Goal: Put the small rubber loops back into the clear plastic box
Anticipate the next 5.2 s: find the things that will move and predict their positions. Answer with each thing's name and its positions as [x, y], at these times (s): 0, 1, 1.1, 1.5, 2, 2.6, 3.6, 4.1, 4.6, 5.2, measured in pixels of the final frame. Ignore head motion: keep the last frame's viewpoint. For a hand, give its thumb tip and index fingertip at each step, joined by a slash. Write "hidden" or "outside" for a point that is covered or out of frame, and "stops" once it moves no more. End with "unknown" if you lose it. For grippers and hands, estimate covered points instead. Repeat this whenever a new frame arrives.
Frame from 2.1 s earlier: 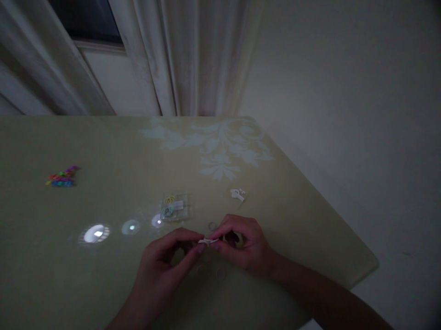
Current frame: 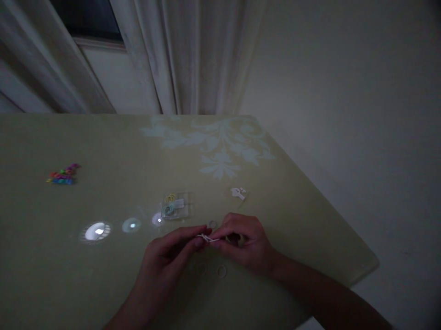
bunch of pale pink rubber loops: [207, 238] [206, 243] [205, 243] [203, 238] [197, 237] [206, 251] [208, 252] [187, 217] [181, 207] [183, 207]
left hand: [201, 240]/[207, 230] [201, 244]/[208, 235] [200, 243]/[208, 235] [194, 239]/[203, 232] [190, 237]/[199, 232] [202, 250]/[209, 246] [200, 248]/[211, 245] [183, 215]/[186, 216] [172, 205]/[182, 209] [192, 233]/[200, 229]
right hand: [212, 245]/[209, 241] [210, 252]/[205, 241] [209, 252]/[203, 242] [206, 247]/[205, 238] [201, 269]/[207, 262] [207, 246]/[208, 244] [213, 249]/[214, 245] [219, 216]/[216, 216] [220, 225]/[218, 224] [216, 240]/[218, 234]

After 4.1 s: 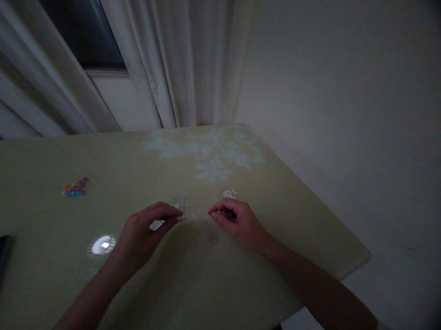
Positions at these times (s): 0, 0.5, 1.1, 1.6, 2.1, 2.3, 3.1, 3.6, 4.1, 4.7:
bunch of purple rubber loops: [212, 237] [212, 237] [209, 232] [203, 239] [193, 232] [193, 235] [191, 235] [191, 235] [198, 239] [194, 237]
left hand: [178, 218]/[182, 218] [170, 210]/[179, 214] [187, 234]/[195, 230] [202, 245]/[206, 238] [193, 237]/[196, 234] [193, 236]/[198, 232] [194, 233]/[198, 231] [193, 236]/[201, 234] [194, 241]/[205, 234] [190, 238]/[200, 232]
right hand: [211, 217]/[209, 217] [215, 227]/[213, 226] [212, 242]/[214, 236] [209, 242]/[209, 239] [207, 228]/[206, 224] [208, 229]/[209, 228] [211, 231]/[214, 230] [215, 235]/[212, 232] [209, 235]/[208, 233] [203, 239]/[204, 237]

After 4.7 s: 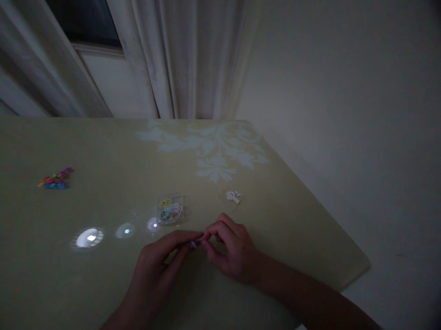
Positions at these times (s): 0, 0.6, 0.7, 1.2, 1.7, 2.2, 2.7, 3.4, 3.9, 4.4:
clear plastic box: [171, 211] [171, 211] [171, 211] [171, 211] [171, 211] [171, 211] [171, 211] [171, 211] [174, 212] [199, 231]
clear lid with white bow: [233, 198] [233, 198] [233, 198] [233, 198] [233, 198] [233, 198] [233, 198] [233, 198] [231, 198] [206, 217]
bunch of purple rubber loops: [196, 244] [190, 244] [194, 246] [195, 245] [195, 244] [200, 249] [200, 248] [176, 200] hidden hidden
left hand: [189, 243]/[201, 236] [187, 239]/[198, 238] [191, 242]/[200, 241] [190, 242]/[200, 240] [194, 242]/[199, 242] [196, 248]/[207, 242] [197, 247]/[204, 243] [169, 198]/[180, 201] [169, 222]/[169, 196] [190, 240]/[192, 206]
right hand: [204, 244]/[204, 241] [203, 243]/[204, 243] [204, 242]/[207, 243] [212, 226]/[211, 228] [223, 220]/[225, 221] [210, 242]/[209, 241] [206, 247]/[206, 245] [231, 197]/[228, 198] [227, 211]/[226, 197] [212, 241]/[198, 221]

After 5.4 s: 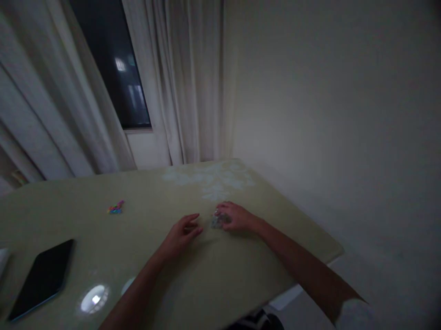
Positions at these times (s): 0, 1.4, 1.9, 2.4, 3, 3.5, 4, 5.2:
clear plastic box: [218, 221] [243, 199] [243, 199] [238, 197] [206, 234] [200, 236] [196, 225] [198, 228]
clear lid with white bow: [219, 214] [243, 195] [243, 195] [238, 194] [207, 225] [208, 228] [227, 208] [227, 208]
left hand: [201, 228]/[201, 217] [196, 237]/[200, 239] [195, 236]/[200, 237] [194, 227]/[188, 237] [199, 242]/[200, 221] [203, 245]/[199, 223] [196, 232]/[192, 215] [198, 230]/[205, 216]
right hand: [224, 226]/[215, 215] [179, 242]/[176, 228] [180, 240]/[176, 227] [232, 197]/[233, 192] [207, 247]/[201, 221] [205, 251]/[201, 221] [220, 214]/[227, 202] [201, 235]/[197, 220]

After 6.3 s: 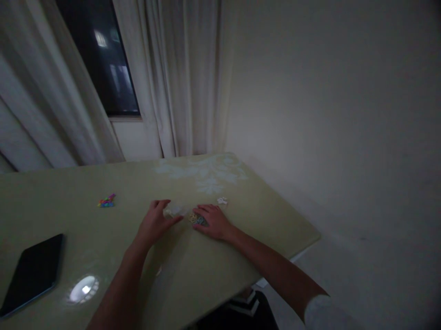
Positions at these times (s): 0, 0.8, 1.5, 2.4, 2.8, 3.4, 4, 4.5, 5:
clear plastic box: [173, 212] [179, 215] hidden [181, 210] stops
pile of multicolored rubber loops: [197, 220] [200, 221] [199, 223] [198, 229] [202, 225] [199, 225] [200, 224] [202, 228] [202, 221]
left hand: [180, 214]/[171, 203] [183, 226]/[176, 212] unknown
right hand: [192, 228]/[192, 211] [198, 225]/[196, 215] [192, 232]/[192, 219] [201, 233]/[197, 221] [198, 230]/[196, 226] [200, 225]/[196, 226] [207, 220]/[198, 221] [202, 228]/[199, 226] [208, 218]/[197, 216]

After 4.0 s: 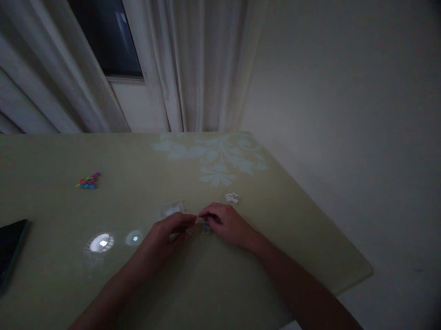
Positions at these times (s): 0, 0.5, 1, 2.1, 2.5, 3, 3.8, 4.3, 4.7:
pile of multicolored rubber loops: [200, 225] [202, 227] [203, 221] [202, 222] [200, 226] [203, 225] stops
left hand: [187, 231]/[196, 223] [190, 239]/[194, 217] [192, 229]/[198, 225] [188, 223]/[196, 213] [174, 218]/[180, 213] [192, 231]/[199, 228] [192, 225]/[199, 225] [189, 228]/[203, 225] [197, 233]/[205, 229]
right hand: [209, 219]/[197, 219] [202, 228]/[199, 224] [210, 217]/[197, 215] [204, 215]/[197, 214] [196, 238]/[194, 217] [202, 219]/[196, 220] [207, 214]/[197, 211] [205, 235]/[199, 218] [204, 222]/[200, 223]

